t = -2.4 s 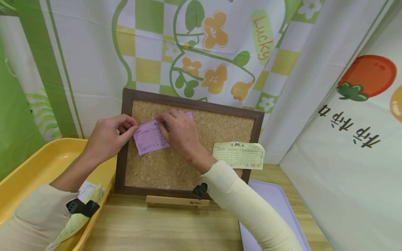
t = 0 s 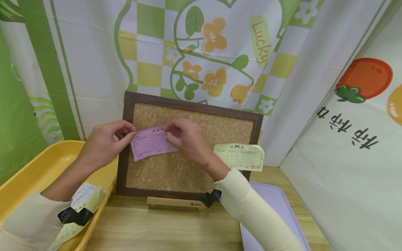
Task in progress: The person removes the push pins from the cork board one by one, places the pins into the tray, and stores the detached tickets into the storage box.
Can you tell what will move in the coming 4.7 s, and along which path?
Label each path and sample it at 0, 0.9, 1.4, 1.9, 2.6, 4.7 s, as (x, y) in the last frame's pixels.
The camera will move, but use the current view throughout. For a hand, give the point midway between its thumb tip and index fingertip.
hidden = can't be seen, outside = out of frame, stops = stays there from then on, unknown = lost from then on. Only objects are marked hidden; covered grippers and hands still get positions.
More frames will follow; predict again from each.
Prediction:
pink paper ticket: (161, 140) (145, 155) (128, 163) (121, 174) (99, 181) (69, 215)
small silver push pin: (165, 130) (209, 155) (230, 172) (249, 191) (263, 210) (262, 228)
left hand: (140, 133) (115, 152) (93, 162) (80, 170) (60, 177) unknown
right hand: (171, 133) (213, 157) (233, 173) (252, 191) (266, 209) (267, 224)

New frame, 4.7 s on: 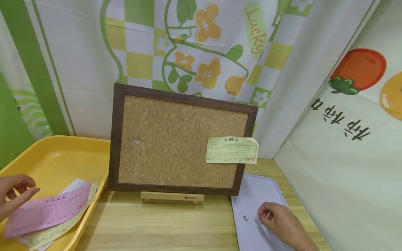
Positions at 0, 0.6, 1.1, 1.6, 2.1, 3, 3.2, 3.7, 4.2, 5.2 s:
right hand: (261, 216) (261, 203) (256, 184) (246, 168) (239, 150) (235, 139) stops

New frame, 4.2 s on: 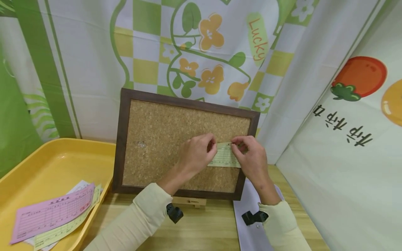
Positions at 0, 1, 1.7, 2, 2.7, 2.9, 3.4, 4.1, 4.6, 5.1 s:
pale yellow paper ticket: (229, 155) (229, 155) (229, 156) (227, 157) (218, 163) (212, 166) (188, 171) (145, 172) (114, 177) (94, 179)
small silver push pin: (232, 143) (231, 144) (231, 144) (229, 146) (232, 154) (233, 156) (237, 172) (252, 190) (256, 196) (258, 198)
left hand: (217, 144) (217, 144) (216, 143) (215, 144) (206, 149) (201, 152) (174, 158) (128, 161) (92, 167) (66, 167)
right hand: (234, 143) (235, 144) (234, 145) (233, 148) (235, 155) (237, 158) (241, 173) (254, 190) (259, 197) (261, 198)

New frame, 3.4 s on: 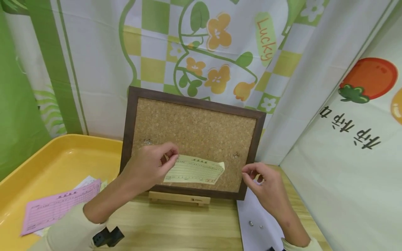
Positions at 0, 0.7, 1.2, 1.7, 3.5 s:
pale yellow paper ticket: (193, 170) (151, 170) (121, 174) (101, 175) (64, 207)
small silver push pin: (242, 172) (257, 190) (261, 197) (263, 199) (256, 223)
left hand: (180, 156) (135, 159) (100, 163) (75, 163) unknown
right hand: (246, 173) (259, 190) (263, 197) (265, 199) (263, 212)

